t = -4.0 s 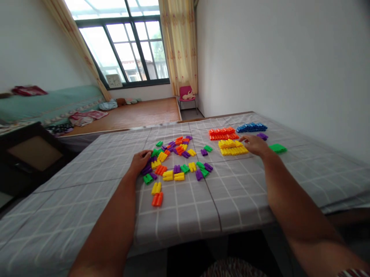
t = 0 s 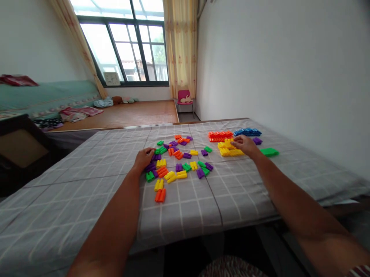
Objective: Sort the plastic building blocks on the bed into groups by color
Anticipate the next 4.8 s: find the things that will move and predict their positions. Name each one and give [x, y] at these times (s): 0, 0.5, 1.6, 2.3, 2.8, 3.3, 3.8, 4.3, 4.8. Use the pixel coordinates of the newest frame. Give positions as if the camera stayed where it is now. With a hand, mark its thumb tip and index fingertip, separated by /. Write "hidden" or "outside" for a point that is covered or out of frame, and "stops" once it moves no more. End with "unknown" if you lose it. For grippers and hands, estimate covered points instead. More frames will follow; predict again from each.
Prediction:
yellow building block: [161, 163] [161, 163] [162, 159] [242, 148] hidden hidden hidden hidden hidden
yellow building block: [194, 165] [194, 165] [194, 165] [194, 165] [194, 165] [193, 162] [235, 140] [227, 145] hidden
right hand: [230, 143]/[233, 141] [236, 145]/[235, 145] [163, 163]/[165, 158] [243, 151]/[240, 148] [212, 157]/[208, 155] [193, 165]/[189, 162] [234, 138]/[237, 138] [226, 147]/[229, 148] [208, 153]/[210, 154]

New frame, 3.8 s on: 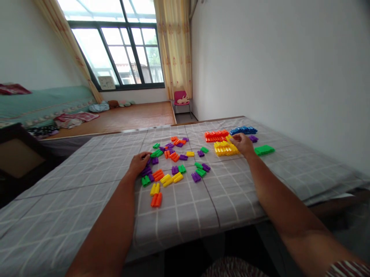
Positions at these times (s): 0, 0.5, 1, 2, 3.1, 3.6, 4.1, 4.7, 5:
yellow building block: [231, 139] [223, 144] hidden hidden hidden hidden hidden hidden hidden
orange building block: [158, 175] [158, 175] [158, 175] [158, 175] [158, 175] [163, 170] [195, 149] [228, 136] hidden
orange building block: [175, 157] [175, 157] [175, 157] [182, 142] hidden hidden hidden hidden hidden
left hand: [150, 155]/[152, 154] [150, 155]/[152, 154] [154, 154]/[158, 150] [182, 147]/[180, 144] [161, 156]/[163, 156] [164, 175]/[164, 166] [181, 158]/[183, 148] [158, 155]/[159, 152] [163, 146]/[166, 145]
right hand: [229, 137]/[233, 137] [221, 147]/[225, 148] [203, 154]/[206, 155] [201, 150]/[202, 152] [199, 157]/[198, 158] [198, 159]/[196, 158] [198, 148]/[199, 147] [228, 135]/[230, 136] [228, 128]/[229, 130]

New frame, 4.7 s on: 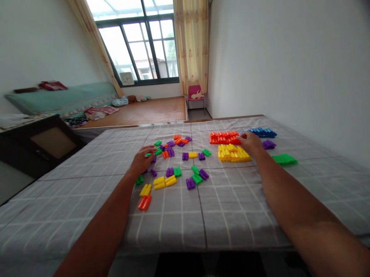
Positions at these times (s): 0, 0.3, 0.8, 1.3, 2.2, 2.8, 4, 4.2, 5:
orange building block: [177, 138] [177, 138] [176, 138] [199, 133] hidden hidden hidden hidden hidden
orange building block: [179, 142] [179, 142] [179, 142] [179, 141] [180, 141] [208, 132] hidden hidden hidden
orange building block: [184, 142] [184, 142] [184, 142] [184, 142] [184, 142] [184, 142] [184, 142] [186, 142] [229, 138]
left hand: [155, 154]/[158, 151] [163, 145]/[166, 143] [174, 141]/[177, 137] [196, 136]/[195, 132] [181, 140]/[182, 137] [205, 136]/[210, 132] [188, 129]/[192, 127] [187, 141]/[185, 141] [228, 141]/[230, 137]
right hand: [238, 137]/[241, 139] [239, 130]/[239, 132] [241, 129]/[240, 130] [240, 130]/[239, 131] [238, 129]/[237, 130] [245, 127]/[243, 129] [242, 129]/[240, 127] [242, 130]/[239, 126] [250, 126]/[247, 123]

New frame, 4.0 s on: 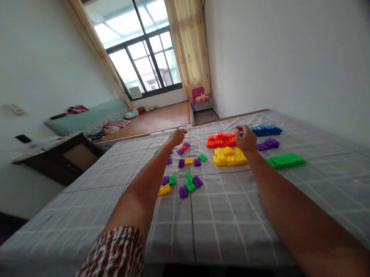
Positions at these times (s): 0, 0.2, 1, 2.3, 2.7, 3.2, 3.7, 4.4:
orange building block: [163, 163] [163, 163] [163, 163] [165, 166] [175, 153] [207, 139] hidden hidden
orange building block: [184, 148] [184, 148] [225, 141] hidden hidden hidden hidden hidden
orange building block: [140, 214] [140, 214] [140, 214] [140, 214] [140, 214] hidden hidden [150, 196]
yellow building block: [141, 201] [141, 201] [141, 201] [141, 201] [141, 201] hidden hidden [154, 184]
left hand: [183, 136]/[188, 133] [183, 147]/[183, 147] [224, 144]/[226, 140] [161, 170]/[168, 166] [177, 158]/[179, 150] [207, 143]/[207, 137] [197, 143]/[197, 140] [157, 191]/[157, 178]
right hand: [237, 131]/[236, 128] [236, 131]/[234, 127] [244, 127]/[241, 123] [235, 133]/[233, 130] [236, 134]/[233, 130] [240, 130]/[238, 127] [237, 131]/[235, 128] [230, 138]/[227, 134]

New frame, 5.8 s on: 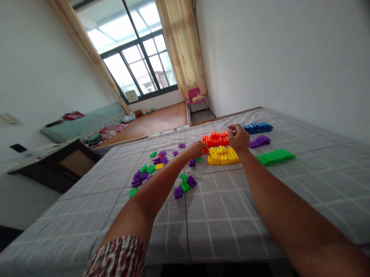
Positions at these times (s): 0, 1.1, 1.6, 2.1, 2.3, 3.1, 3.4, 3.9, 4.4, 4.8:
orange building block: [204, 150] [205, 152] [210, 139] hidden hidden hidden hidden hidden hidden hidden
orange building block: hidden hidden hidden hidden hidden hidden [158, 160] [158, 158] [177, 151] [231, 127]
left hand: [204, 153]/[208, 152] [203, 158]/[206, 152] [209, 144]/[211, 138] [183, 145]/[185, 141] [155, 166]/[156, 161] [153, 165]/[159, 160] [142, 166]/[150, 163] [139, 167]/[146, 163] stops
right hand: [231, 130]/[228, 127] [231, 130]/[229, 127] [231, 130]/[229, 127] [228, 131]/[226, 128] [213, 139]/[210, 137] [172, 169]/[172, 166] [163, 157]/[160, 158] [159, 158]/[159, 155] [175, 154]/[174, 153] [228, 129]/[230, 128]

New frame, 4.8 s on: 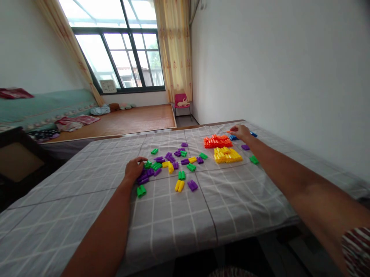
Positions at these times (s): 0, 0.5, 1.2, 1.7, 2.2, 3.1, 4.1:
orange building block: [231, 132] [224, 138] hidden hidden hidden hidden hidden
purple building block: hidden hidden [163, 159] [169, 156] [172, 156] [172, 153] [256, 143]
left hand: [142, 162]/[146, 160] [149, 161]/[152, 159] [150, 160]/[154, 159] [145, 158]/[148, 158] [146, 159]/[149, 158] stops
right hand: [228, 133]/[230, 132] [220, 138]/[223, 140] [163, 164]/[159, 160] [168, 156]/[164, 156] [177, 154]/[173, 152] [174, 154]/[170, 153] [257, 142]/[258, 143]

